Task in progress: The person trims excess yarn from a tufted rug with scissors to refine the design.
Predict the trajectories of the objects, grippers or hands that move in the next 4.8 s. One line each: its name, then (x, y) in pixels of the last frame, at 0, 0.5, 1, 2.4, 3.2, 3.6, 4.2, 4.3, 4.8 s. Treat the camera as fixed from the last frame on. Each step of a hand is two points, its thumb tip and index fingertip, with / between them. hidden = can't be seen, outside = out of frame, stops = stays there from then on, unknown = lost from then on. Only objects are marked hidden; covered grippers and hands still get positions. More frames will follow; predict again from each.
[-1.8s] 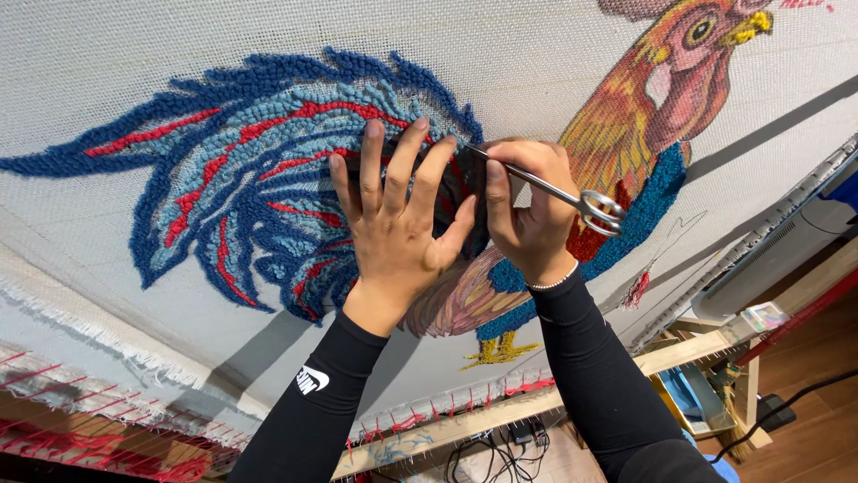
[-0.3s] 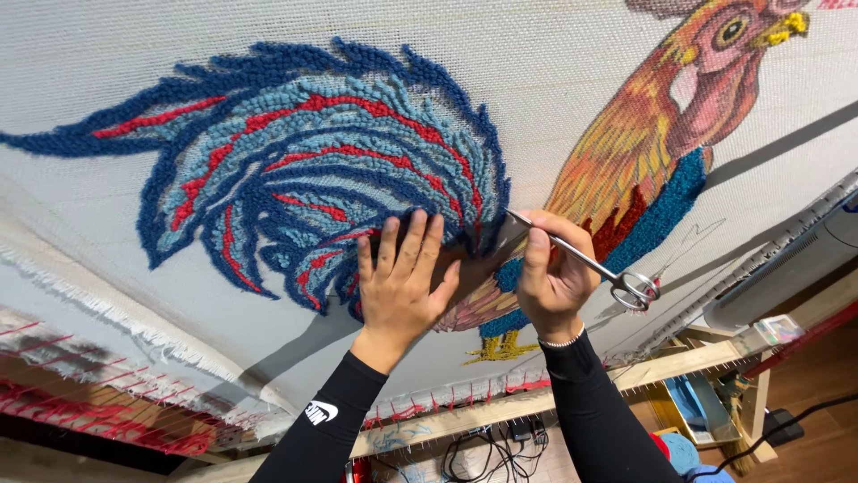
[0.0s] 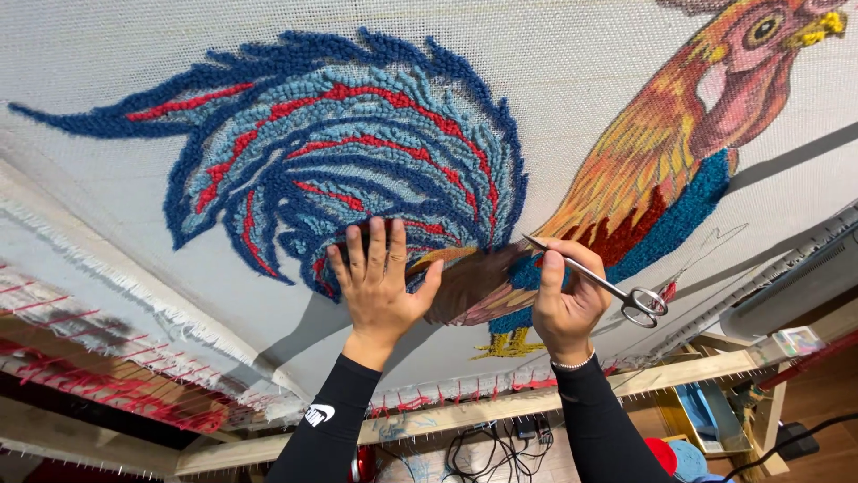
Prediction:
metal scissors: (597, 280) (605, 304) (566, 292) (499, 264) (500, 265) (507, 267) (481, 264) stops
left hand: (438, 262)/(397, 219) (480, 273)/(451, 231) (468, 261)/(439, 220) (450, 233)/(448, 196) (448, 231)/(443, 191) (451, 233)/(443, 189) (442, 232)/(433, 192) stops
right hand: (553, 255)/(558, 243) (561, 287)/(564, 276) (524, 274)/(524, 257) (464, 229)/(464, 224) (464, 232)/(464, 226) (473, 237)/(476, 228) (451, 229)/(450, 221) (449, 224)/(447, 219) (453, 233)/(453, 226)

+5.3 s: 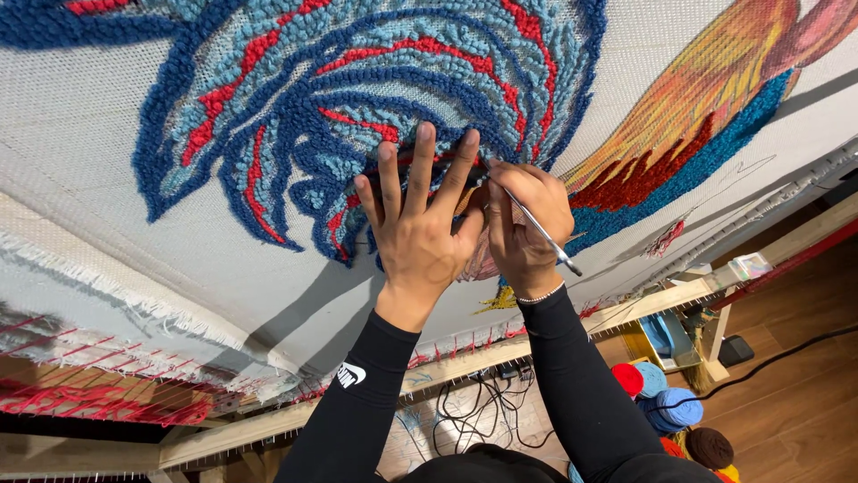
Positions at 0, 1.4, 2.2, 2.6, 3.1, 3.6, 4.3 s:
metal scissors: (534, 223) (544, 221) (547, 234) (542, 227) (540, 226) (552, 218) (548, 216)
right hand: (493, 178)/(494, 171) (502, 182)/(504, 175) (502, 189)/(505, 185) (500, 186)/(502, 181) (500, 182)/(502, 179) (510, 187)/(512, 178) (506, 187)/(510, 177)

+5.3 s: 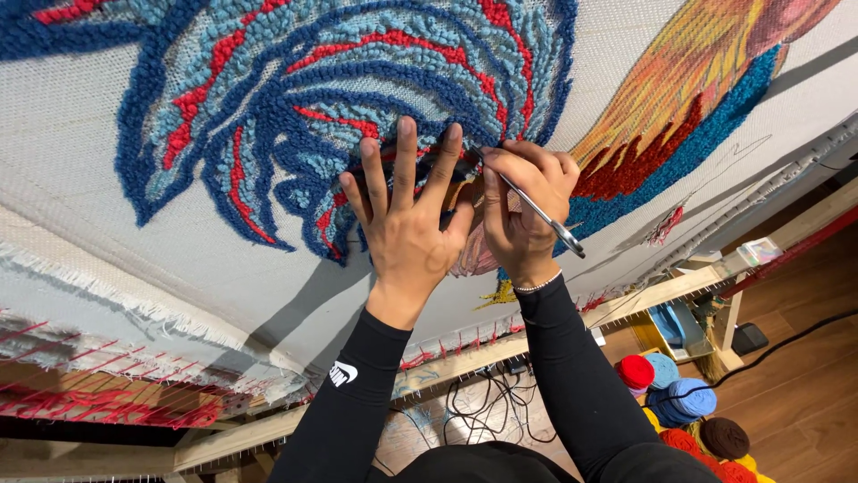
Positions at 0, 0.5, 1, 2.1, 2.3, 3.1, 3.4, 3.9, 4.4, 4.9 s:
metal scissors: (535, 207) (542, 205) (549, 206) (554, 204) (547, 203) (544, 200) (547, 199) (546, 202) (552, 202) (543, 201)
right hand: (489, 164)/(488, 159) (498, 175)/(502, 165) (502, 173)/(503, 163) (504, 174)/(509, 163) (500, 172)/(503, 162) (497, 169)/(500, 162) (499, 170)/(503, 161) (499, 171)/(503, 163) (504, 175)/(508, 165) (499, 173)/(501, 164)

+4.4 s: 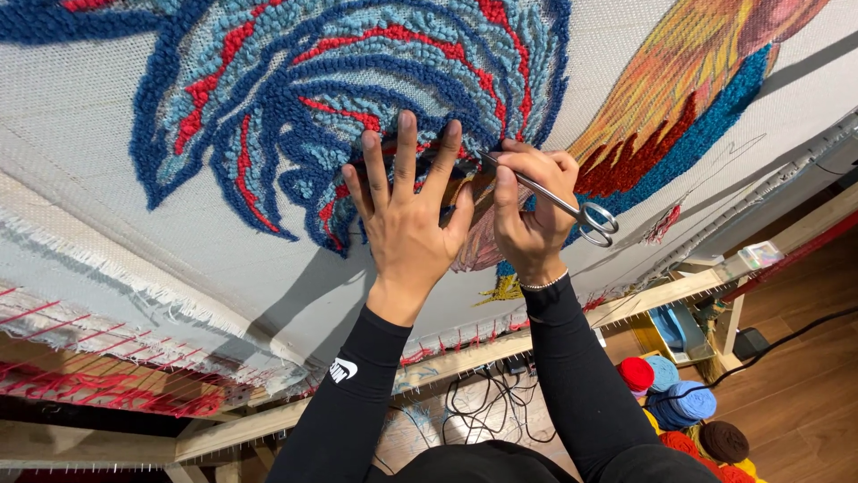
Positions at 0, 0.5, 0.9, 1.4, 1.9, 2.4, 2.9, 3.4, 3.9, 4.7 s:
metal scissors: (550, 196) (541, 195) (536, 195) (543, 199) (530, 211) (539, 203) (527, 215) (538, 203) stops
right hand: (502, 169)/(506, 159) (497, 168)/(499, 158) (491, 165)/(494, 158) (499, 169)/(503, 161) (488, 161)/(488, 160) (495, 169)/(498, 161) (485, 162)/(487, 157) (494, 168)/(496, 160) (501, 173)/(503, 163) (501, 171)/(501, 163)

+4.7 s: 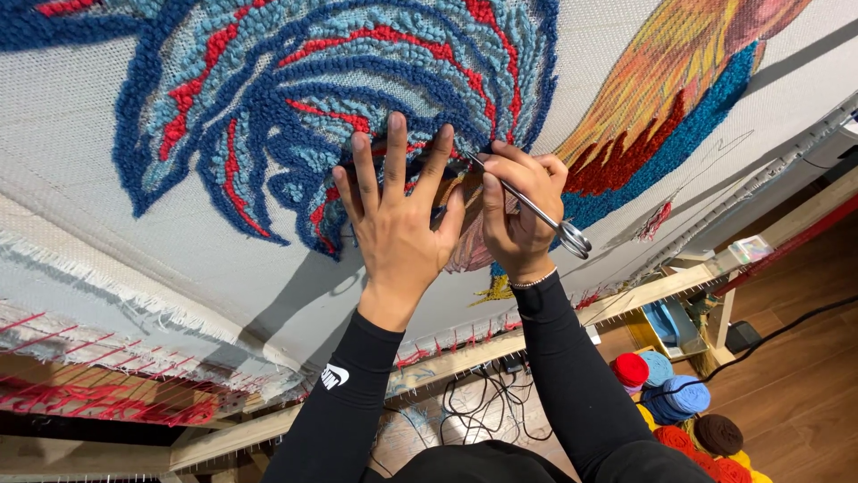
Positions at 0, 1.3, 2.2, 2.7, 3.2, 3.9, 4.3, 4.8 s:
metal scissors: (530, 204) (547, 205) (519, 232) (487, 222) (498, 223) (485, 215) stops
left hand: (457, 190)/(452, 133) (460, 191)/(454, 137) (413, 228)/(392, 188) (418, 227)/(407, 186) (416, 201)/(411, 149) (415, 204)/(409, 148) stops
right hand: (488, 173)/(488, 166) (503, 173)/(506, 162) (476, 200)/(476, 190) (442, 193)/(444, 181) (451, 191)/(451, 182) (437, 181)/(437, 173) stops

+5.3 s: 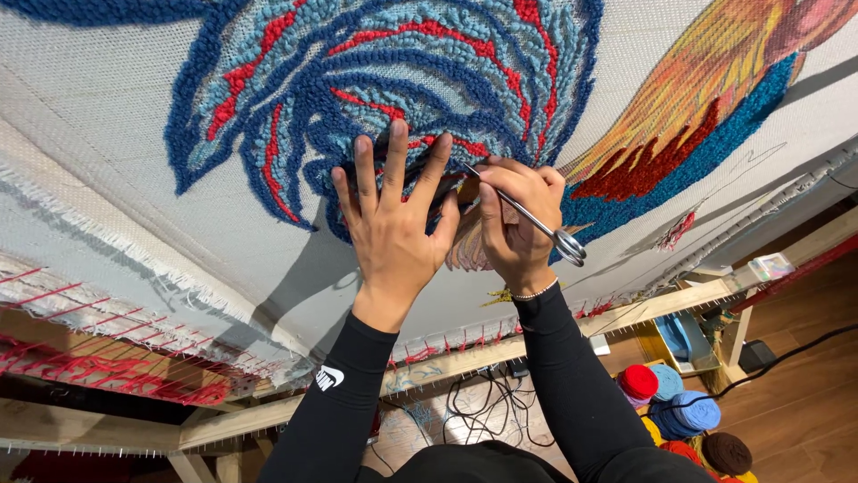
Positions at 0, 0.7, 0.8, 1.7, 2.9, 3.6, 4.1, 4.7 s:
left hand: (449, 194)/(449, 139) (449, 195)/(449, 140) (451, 194)/(450, 141) (450, 196)/(450, 142) (450, 195)/(447, 142) (451, 196)/(429, 142) (449, 198)/(427, 138) (448, 199)/(425, 134)

